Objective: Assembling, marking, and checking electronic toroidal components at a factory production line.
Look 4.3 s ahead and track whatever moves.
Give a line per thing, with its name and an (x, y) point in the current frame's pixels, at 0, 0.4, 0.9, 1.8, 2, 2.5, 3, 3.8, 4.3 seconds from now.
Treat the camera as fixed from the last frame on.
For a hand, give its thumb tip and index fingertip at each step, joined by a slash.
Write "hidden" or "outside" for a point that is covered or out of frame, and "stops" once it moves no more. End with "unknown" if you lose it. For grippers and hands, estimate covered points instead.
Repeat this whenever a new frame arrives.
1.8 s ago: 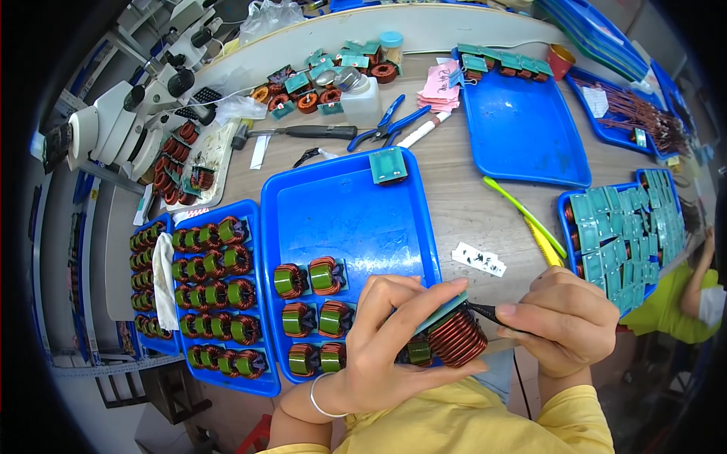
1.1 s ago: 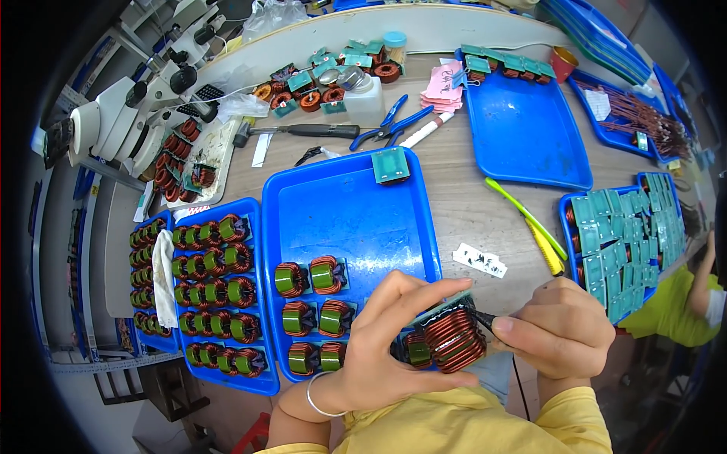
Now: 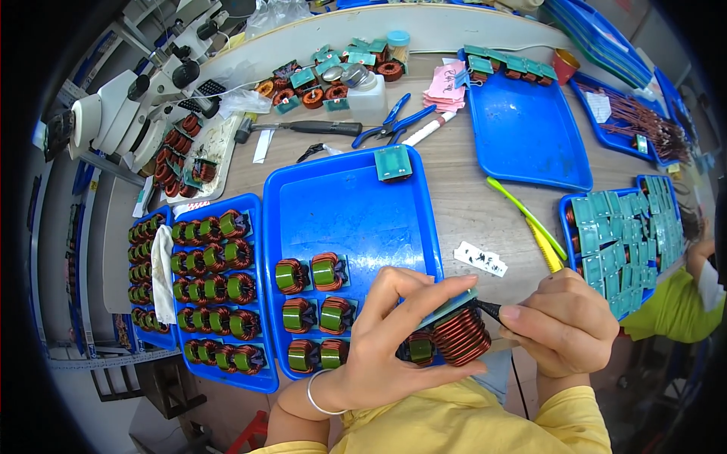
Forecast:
copper toroidal coil on green board: (458, 329) (458, 327) (459, 324) (481, 315) (481, 320) (488, 316) (484, 326) (474, 327) (469, 325)
black tweezers: (498, 312) (495, 312) (496, 306) (538, 249) (534, 263) (559, 287) (544, 293) (514, 335) (512, 330)
left hand: (476, 372)/(466, 282) (473, 365)/(463, 281) (475, 361)/(464, 280) (472, 352)/(466, 277) (472, 362)/(464, 277) (466, 353)/(464, 285) (470, 361)/(471, 288) (472, 367)/(472, 297) (471, 355)/(479, 291)
right hand: (493, 339)/(505, 313) (493, 338)/(503, 311) (491, 332)/(505, 306) (502, 351)/(534, 233) (481, 363)/(533, 244) (483, 349)/(561, 266) (480, 364)/(548, 278) (508, 345)/(514, 325) (505, 338)/(510, 317)

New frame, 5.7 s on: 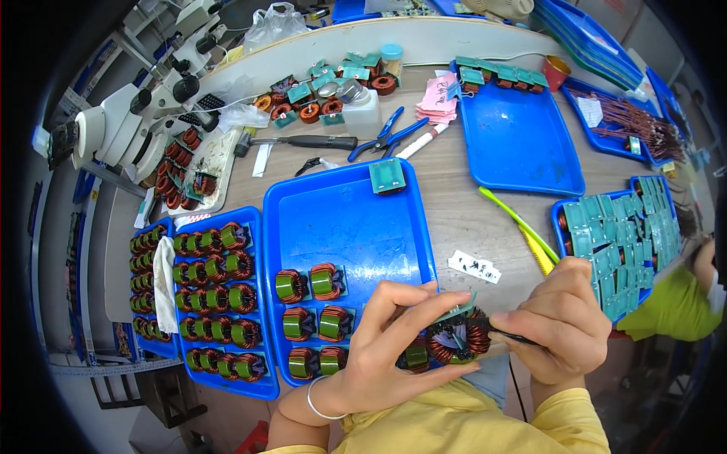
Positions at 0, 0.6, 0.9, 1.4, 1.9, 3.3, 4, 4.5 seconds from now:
copper toroidal coil on green board: (458, 333) (456, 336) (454, 333) (454, 325) (455, 332) (396, 274) (368, 278) (368, 278)
copper toroidal coil on green board: (387, 177) (387, 177) (387, 177) (387, 177) (387, 177) (387, 177) (387, 177) (407, 206)
black tweezers: (500, 331) (499, 330) (494, 334) (491, 333) (494, 332) (491, 196) (476, 189) (491, 176)
left hand: (468, 367)/(461, 299) (467, 362)/(461, 296) (468, 358)/(462, 299) (464, 349)/(455, 289) (470, 360)/(459, 295) (400, 300)/(389, 252) (386, 210)/(373, 163) (411, 202)/(396, 167)
right hand: (492, 343)/(499, 318) (485, 342)/(498, 315) (484, 344)/(491, 318) (485, 349)/(490, 327) (485, 344)/(491, 318) (470, 242)/(480, 176) (489, 187)/(473, 177) (500, 178)/(496, 174)

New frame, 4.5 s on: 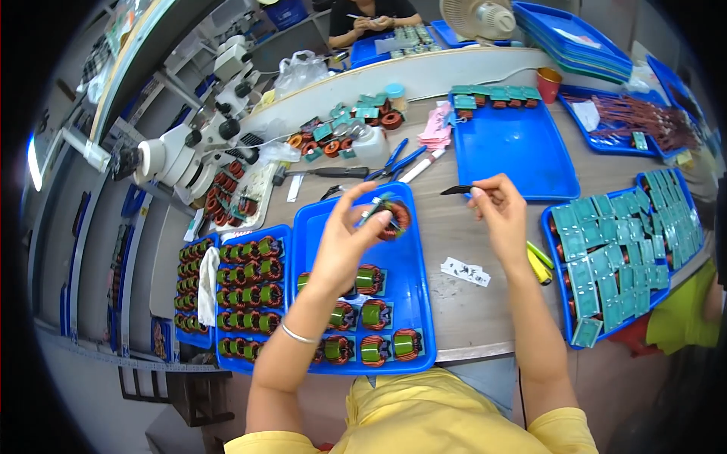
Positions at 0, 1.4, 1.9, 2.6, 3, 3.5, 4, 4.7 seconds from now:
copper toroidal coil on green board: (386, 218) (418, 293) (419, 301) (427, 306) (426, 310) (423, 299) stops
black tweezers: (465, 190) (463, 201) (466, 200) (467, 206) (471, 213) (449, 285) (444, 290) (442, 289)
left hand: (386, 214)/(379, 189) (427, 337)/(423, 257) (425, 350)/(423, 266) (436, 334)/(427, 269) (432, 353)/(432, 280) (437, 330)/(425, 267) (435, 324)/(421, 265) (437, 322)/(421, 265)
right hand: (473, 190)/(470, 187) (469, 205)/(469, 194) (472, 198)/(469, 198) (465, 207)/(463, 198) (477, 209)/(472, 204) (443, 301)/(450, 276) (442, 304)/(443, 280) (439, 302)/(440, 277)

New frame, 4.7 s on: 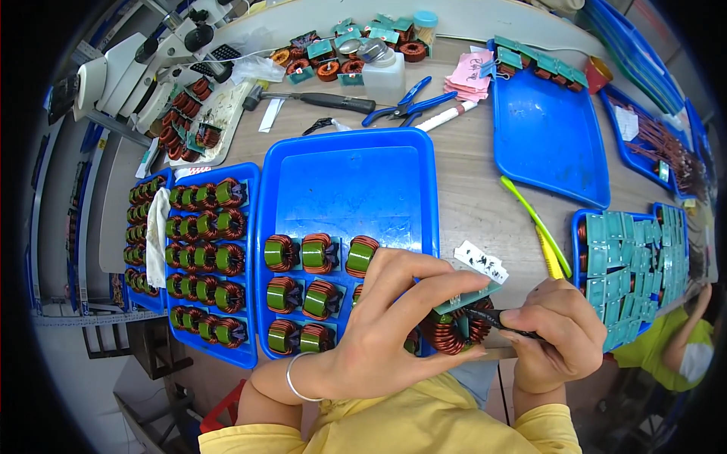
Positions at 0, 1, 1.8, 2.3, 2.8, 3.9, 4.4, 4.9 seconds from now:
black tweezers: (498, 319) (494, 320) (490, 321) (567, 268) (527, 320) (489, 324) (483, 328) (555, 268)
left hand: (469, 347)/(476, 280) (471, 344)/(469, 277) (467, 341)/(465, 275) (472, 363)/(476, 277) (469, 371)/(478, 284) (474, 352)/(474, 280) (472, 348)/(471, 279) (471, 370)/(473, 279)
right hand: (484, 330)/(507, 310) (478, 338)/(504, 319) (476, 339)/(502, 318) (572, 272)/(571, 262) (516, 319)/(543, 306) (474, 341)/(501, 322) (469, 339)/(485, 324) (550, 275)/(561, 265)

